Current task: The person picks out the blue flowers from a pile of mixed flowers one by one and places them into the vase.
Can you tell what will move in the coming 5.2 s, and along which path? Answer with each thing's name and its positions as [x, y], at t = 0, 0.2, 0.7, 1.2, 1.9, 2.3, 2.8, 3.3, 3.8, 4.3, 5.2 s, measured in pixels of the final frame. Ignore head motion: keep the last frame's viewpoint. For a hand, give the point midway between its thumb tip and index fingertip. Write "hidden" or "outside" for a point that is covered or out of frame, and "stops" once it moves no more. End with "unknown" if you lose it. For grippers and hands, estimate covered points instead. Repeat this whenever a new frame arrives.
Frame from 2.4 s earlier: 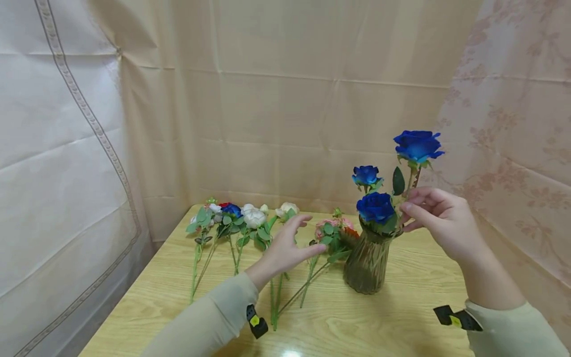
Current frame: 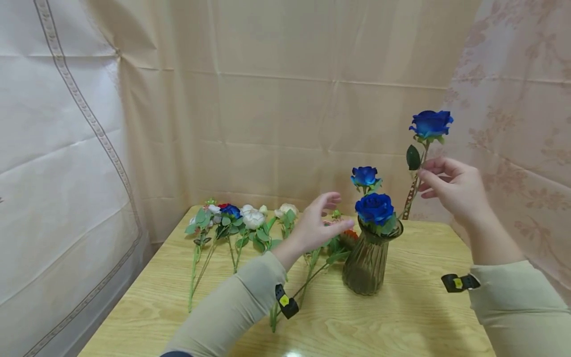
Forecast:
blue rose with a dark leaf: [431, 127] [428, 133] [416, 148] [404, 161] [395, 182] [395, 187] [396, 187] [396, 195] stops
left hand: [348, 208] [349, 211] [351, 219] [350, 225] [349, 234] [349, 238] [350, 238] [349, 240] [346, 240] [344, 239] [331, 246]
right hand: [420, 171] [418, 175] [409, 187] [399, 200] [395, 218] [398, 227] [396, 213] [396, 219] [400, 218] [409, 216] [393, 230]

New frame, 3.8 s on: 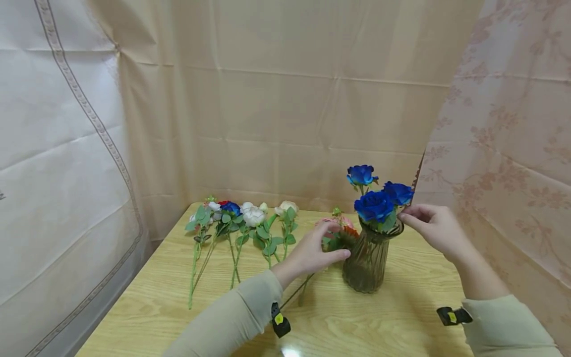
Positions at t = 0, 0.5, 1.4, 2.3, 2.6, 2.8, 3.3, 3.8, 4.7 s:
left hand: [347, 238] [344, 237] [331, 245] [314, 240] [306, 235] [299, 233] [283, 228] [264, 224] [233, 219]
right hand: [400, 216] [410, 214] [393, 229] [378, 240] stops

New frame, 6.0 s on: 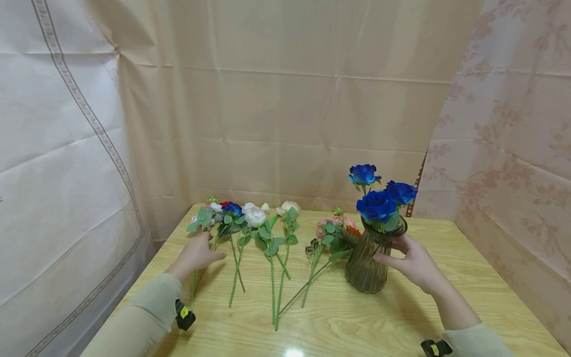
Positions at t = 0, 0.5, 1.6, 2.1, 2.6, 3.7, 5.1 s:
blue rose with several green leaves: [232, 210] [232, 210] [232, 210] [233, 199] [239, 180] [256, 159] [268, 165]
left hand: [219, 243] [216, 254] [221, 258] [227, 250] [237, 239] [260, 232] [266, 237]

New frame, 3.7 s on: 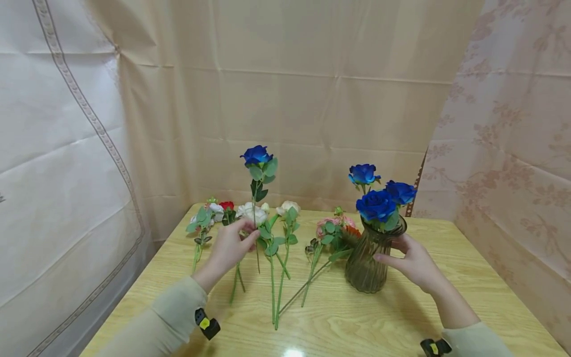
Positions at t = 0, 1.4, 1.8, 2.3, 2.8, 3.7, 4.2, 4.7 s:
blue rose with several green leaves: [256, 159] [268, 165] [271, 167] [274, 170] [281, 173] [291, 178] [298, 181] [302, 183]
left hand: [260, 231] [266, 237] [268, 239] [270, 242] [276, 246] [286, 252] [291, 255] [296, 259]
right hand: [379, 240] [387, 246] [391, 253] [370, 258] [343, 256] [318, 236] [308, 229] [304, 226]

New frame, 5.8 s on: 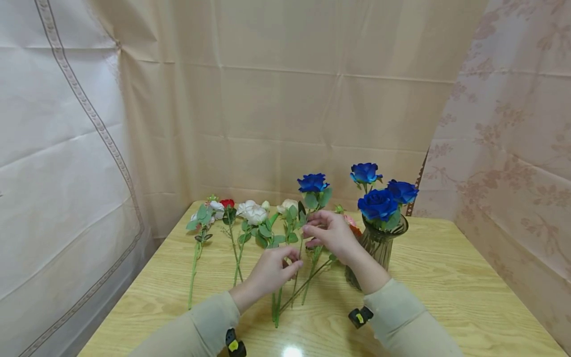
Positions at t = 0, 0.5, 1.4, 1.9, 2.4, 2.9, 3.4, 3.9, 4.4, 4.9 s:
blue rose with several green leaves: [312, 186] [311, 188] [321, 185] [339, 179] [366, 167] [407, 147] [451, 132] [486, 125] [509, 109] [522, 93]
left hand: [303, 263] [305, 264] [299, 250] [303, 243] [311, 238] [317, 232] [325, 228] [333, 224] [343, 217] [349, 207]
right hand: [305, 224] [305, 227] [316, 230] [331, 227] [354, 219] [388, 200] [425, 185] [453, 171] [467, 156] [472, 142]

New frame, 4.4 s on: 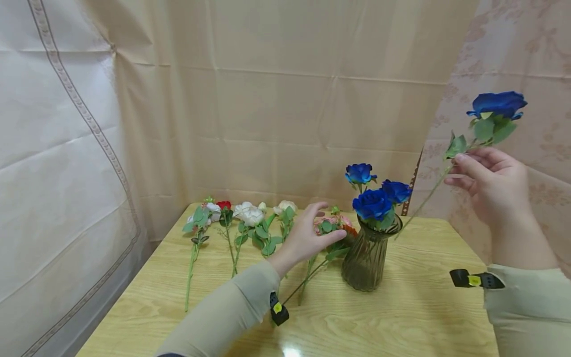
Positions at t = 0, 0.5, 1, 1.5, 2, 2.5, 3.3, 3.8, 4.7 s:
blue rose with several green leaves: [497, 110] [509, 94] [505, 85] [492, 93] [478, 107] [467, 120] [450, 148] [441, 167] [423, 191]
left hand: [338, 217] [344, 207] [348, 199] [350, 199] [351, 203] [350, 210] [347, 219] [343, 226] [343, 234]
right hand: [458, 156] [462, 142] [459, 137] [450, 145] [442, 155] [434, 163] [421, 183] [416, 196] [406, 224]

